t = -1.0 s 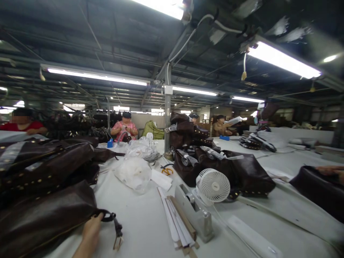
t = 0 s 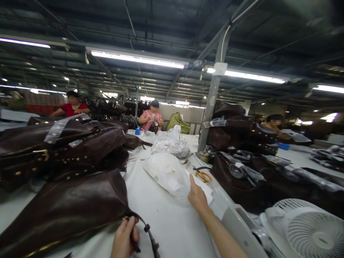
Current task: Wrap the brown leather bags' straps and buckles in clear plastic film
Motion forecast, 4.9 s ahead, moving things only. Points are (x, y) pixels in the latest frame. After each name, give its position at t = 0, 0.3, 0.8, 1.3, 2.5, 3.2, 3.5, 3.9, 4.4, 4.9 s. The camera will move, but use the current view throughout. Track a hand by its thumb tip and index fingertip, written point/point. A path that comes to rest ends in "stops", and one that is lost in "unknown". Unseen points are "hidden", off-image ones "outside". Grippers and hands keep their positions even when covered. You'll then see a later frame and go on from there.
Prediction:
brown leather bag with studded strap: (73, 211) (75, 208) (69, 209) (73, 208) (61, 238) (43, 255) (43, 253) (43, 250) outside (47, 248)
small clear plastic sleeve: hidden hidden (168, 171) (174, 175) outside outside outside outside outside outside
left hand: (134, 214)/(137, 222) (133, 215)/(137, 222) (133, 215)/(137, 223) (134, 214)/(138, 221) outside outside unknown
right hand: (193, 191)/(190, 175) (177, 176)/(173, 177) (168, 175)/(170, 172) (173, 174)/(176, 176) unknown

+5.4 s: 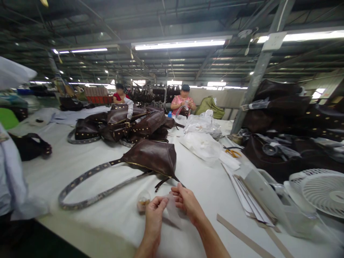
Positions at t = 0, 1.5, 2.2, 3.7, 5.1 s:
brown leather bag with studded strap: (152, 157) (162, 156) stops
small clear plastic sleeve: (171, 210) (170, 223) (170, 220) (169, 216) (170, 212)
left hand: (169, 199)/(169, 204) (173, 201)/(166, 206) (172, 198)/(166, 203) (171, 196)/(165, 203) (171, 193)/(167, 198)
right hand: (175, 184)/(172, 192) (170, 186)/(170, 185) (170, 188)/(171, 186) stops

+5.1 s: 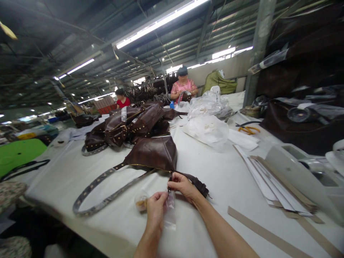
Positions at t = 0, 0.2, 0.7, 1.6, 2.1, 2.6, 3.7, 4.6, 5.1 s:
small clear plastic sleeve: (170, 211) (171, 212) (168, 203) (175, 215) (163, 213) (166, 219) (165, 212) (167, 209) (168, 210)
left hand: (170, 191)/(168, 195) (170, 192)/(168, 196) (169, 186)/(168, 194) (173, 197)/(166, 192) (170, 192)/(169, 190) (173, 203)/(172, 195) (173, 196)/(172, 199) (175, 193)/(174, 195) (172, 190)/(173, 192)

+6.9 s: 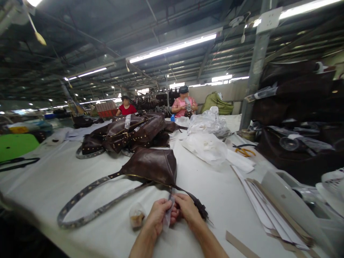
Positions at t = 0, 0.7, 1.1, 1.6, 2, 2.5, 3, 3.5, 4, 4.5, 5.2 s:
small clear plastic sleeve: (169, 211) (171, 210) (171, 205) (169, 207) (168, 202) (167, 196) (168, 194) (168, 196) (169, 196) (170, 197) (171, 194)
left hand: (175, 201)/(173, 205) (173, 191)/(171, 198) (169, 190)/(169, 196) (168, 190)/(168, 195) (167, 188)/(167, 193) (171, 192)/(170, 195) (171, 195)/(172, 196) (171, 196)/(172, 201) (170, 196)/(171, 201) (171, 195)/(172, 198) (172, 196)/(173, 201)
right hand: (170, 196)/(173, 201) (178, 194)/(171, 191) (178, 195)/(173, 194) (180, 196)/(173, 189) (169, 193)/(162, 189) (168, 191)/(167, 191) (170, 191)/(163, 191) (169, 191)/(169, 197) (169, 195)/(166, 195) (170, 189)/(172, 196) (172, 194)/(175, 199)

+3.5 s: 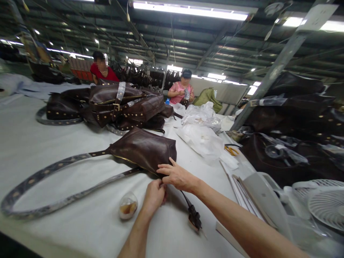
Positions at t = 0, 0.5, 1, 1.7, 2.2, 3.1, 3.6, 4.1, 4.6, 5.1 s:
small clear plastic sleeve: (162, 184) (163, 185) (165, 185) (166, 182) hidden hidden (162, 185) (164, 184) (167, 183) (171, 185)
left hand: (166, 185)/(166, 189) (165, 184)/(166, 190) (166, 183)/(167, 187) (166, 184)/(166, 189) (165, 183)/(166, 189) (165, 182)/(165, 187) (161, 197)/(163, 189) unknown
right hand: (166, 181)/(164, 186) (166, 184)/(161, 184) (169, 179)/(168, 185) (168, 183)/(169, 187) (165, 181)/(167, 183) (165, 182)/(167, 184) (169, 178)/(170, 181) (168, 180)/(169, 181) (170, 179)/(168, 180) (172, 191)/(166, 188)

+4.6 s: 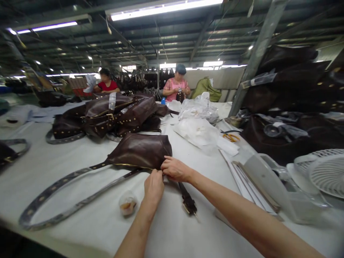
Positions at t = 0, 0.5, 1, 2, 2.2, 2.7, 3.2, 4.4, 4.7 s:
small clear plastic sleeve: (164, 178) (167, 179) (165, 180) (161, 194) (159, 194) (160, 189) (161, 185) stops
left hand: (159, 176)/(162, 176) (160, 179)/(161, 180) (162, 183)/(164, 184) (166, 179)/(165, 184) (166, 182)/(163, 182) unknown
right hand: (166, 174)/(165, 175) (168, 185)/(163, 182) (165, 178)/(164, 178) (162, 171)/(162, 177) (160, 174)/(161, 182) (307, 173)/(308, 176) (311, 180)/(315, 180) (166, 180)/(161, 176) (165, 179)/(160, 176)

